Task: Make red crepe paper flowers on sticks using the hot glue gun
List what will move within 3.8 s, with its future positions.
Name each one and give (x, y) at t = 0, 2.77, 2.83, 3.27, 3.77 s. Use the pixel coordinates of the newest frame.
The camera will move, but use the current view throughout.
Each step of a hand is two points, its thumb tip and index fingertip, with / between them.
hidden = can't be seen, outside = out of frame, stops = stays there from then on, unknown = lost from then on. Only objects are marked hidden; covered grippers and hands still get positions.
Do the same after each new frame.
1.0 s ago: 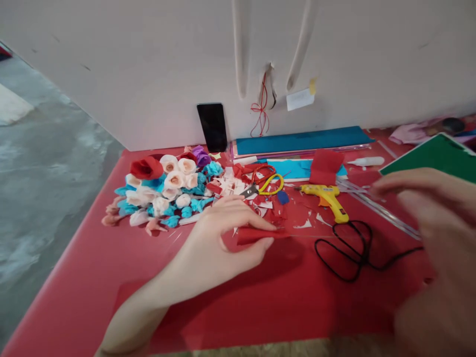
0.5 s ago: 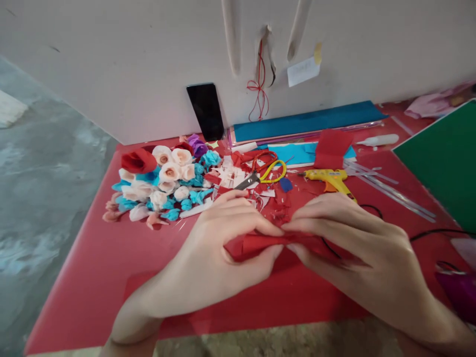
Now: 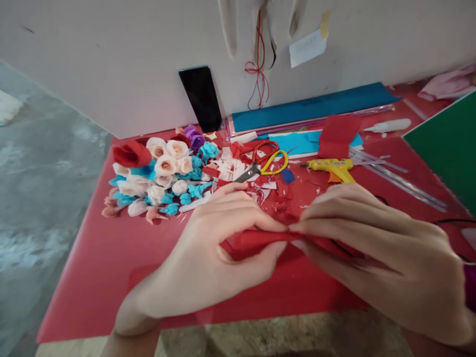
red crepe paper flower on a stick: (257, 241) (250, 243) (252, 244) (267, 217) (271, 217)
left hand: (278, 239)/(284, 239) (282, 244)/(287, 236) (289, 254)/(288, 221) (299, 238)/(298, 220) (303, 231)/(287, 239)

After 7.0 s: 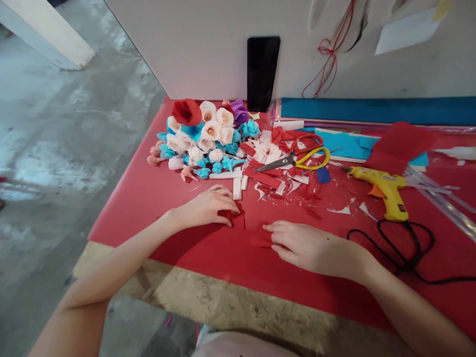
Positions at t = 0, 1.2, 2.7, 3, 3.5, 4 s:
red crepe paper flower on a stick: (261, 241) (240, 223) (268, 218) (263, 196) (261, 201) (268, 189)
red crepe paper petal piece: (251, 217) (251, 217) (251, 217) (251, 217) (251, 217) (245, 206)
left hand: (233, 224)/(239, 216) (230, 219)/(238, 214) (233, 213)/(238, 211) (233, 215)/(236, 217) (228, 217)/(233, 218) (239, 191)/(237, 190)
right hand: (276, 248)/(272, 247) (252, 230)/(243, 232) (271, 216)/(278, 228) (271, 204)/(272, 220) (270, 208)/(270, 222) (278, 203)/(270, 211)

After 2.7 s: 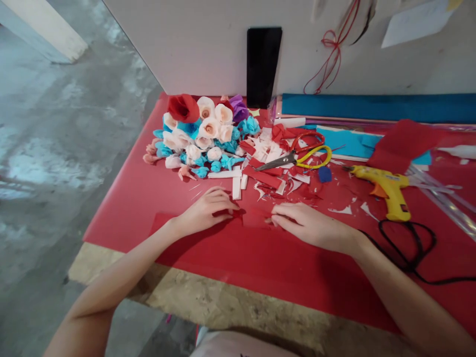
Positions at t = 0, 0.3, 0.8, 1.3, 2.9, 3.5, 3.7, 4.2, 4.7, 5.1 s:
red crepe paper flower on a stick: (269, 219) (264, 197) (262, 202) (270, 191) hidden (376, 194) (373, 212) (358, 196) (348, 193) (352, 187)
red crepe paper petal piece: (252, 214) (252, 214) (252, 214) (245, 207) (397, 195) (338, 177) (340, 202) (364, 204) (361, 200) (355, 199)
left hand: (232, 214)/(238, 212) (232, 216)/(235, 218) (227, 218)/(232, 219) (238, 192)/(236, 191) unknown
right hand: (272, 218)/(279, 230) (273, 205)/(273, 221) (271, 210)/(271, 224) (280, 206)/(271, 214) unknown

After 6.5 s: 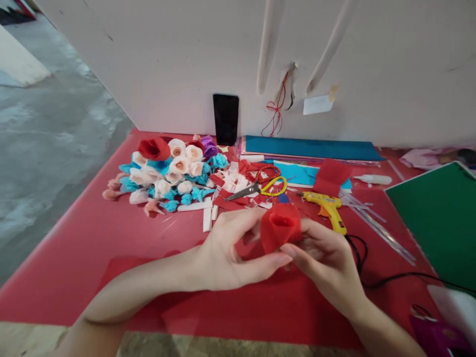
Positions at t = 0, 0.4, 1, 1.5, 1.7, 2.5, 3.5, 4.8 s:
red crepe paper flower on a stick: (281, 223) (276, 225) (285, 219) (264, 256) (270, 251) (262, 257) (276, 253) (263, 250)
red crepe paper petal piece: (280, 233) (283, 230) (285, 229) (279, 255) (280, 254) (272, 261) (283, 254) (272, 245)
yellow hot glue gun: (327, 205) (327, 205) (327, 205) (327, 205) (327, 205) (327, 205) (327, 205) (349, 198)
left hand: (290, 259)/(281, 236) (284, 244)/(281, 241) (260, 236)/(295, 226) (279, 265)/(301, 238) (286, 269)/(300, 267) (274, 269)/(278, 272) (281, 269)/(280, 267) (271, 255)/(269, 255)
right hand: (280, 246)/(282, 244) (278, 247)/(279, 245) (289, 245)/(286, 247) (283, 269)/(291, 274) (288, 274)/(285, 275) (289, 273)/(284, 276) (295, 254)/(296, 265) (349, 207)/(350, 202)

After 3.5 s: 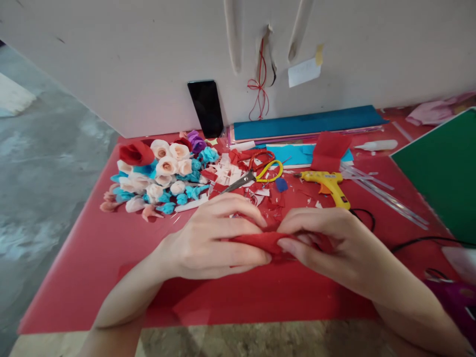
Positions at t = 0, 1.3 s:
red crepe paper flower on a stick: (260, 243) (239, 243)
red crepe paper petal piece: (268, 243) (248, 237)
yellow hot glue gun: (327, 182) (347, 170)
left hand: (266, 260)/(264, 257) (249, 248)/(245, 248)
right hand: (280, 241)/(283, 253) (348, 180)/(349, 174)

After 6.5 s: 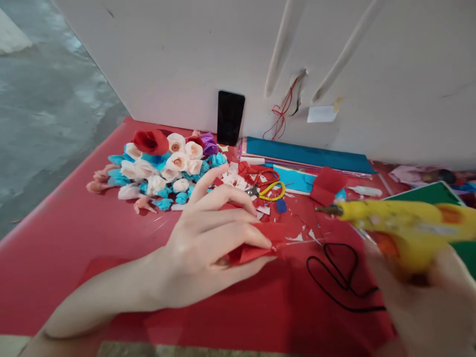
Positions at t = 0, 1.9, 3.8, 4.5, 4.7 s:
red crepe paper flower on a stick: (251, 251) (265, 255) (278, 254) (280, 255) (283, 252)
red crepe paper petal piece: (266, 235) (281, 245) (286, 250) (289, 252) (291, 250)
yellow hot glue gun: (405, 228) (324, 218) stops
left hand: (272, 244)/(261, 248) (269, 250)/(268, 261) (271, 253)/(271, 271) (273, 252)/(276, 270) (274, 252)/(292, 263)
right hand: (357, 235)/(391, 249) (300, 283)/(298, 280) (299, 275)/(289, 271) (293, 265)/(285, 255) (291, 260)/(286, 263)

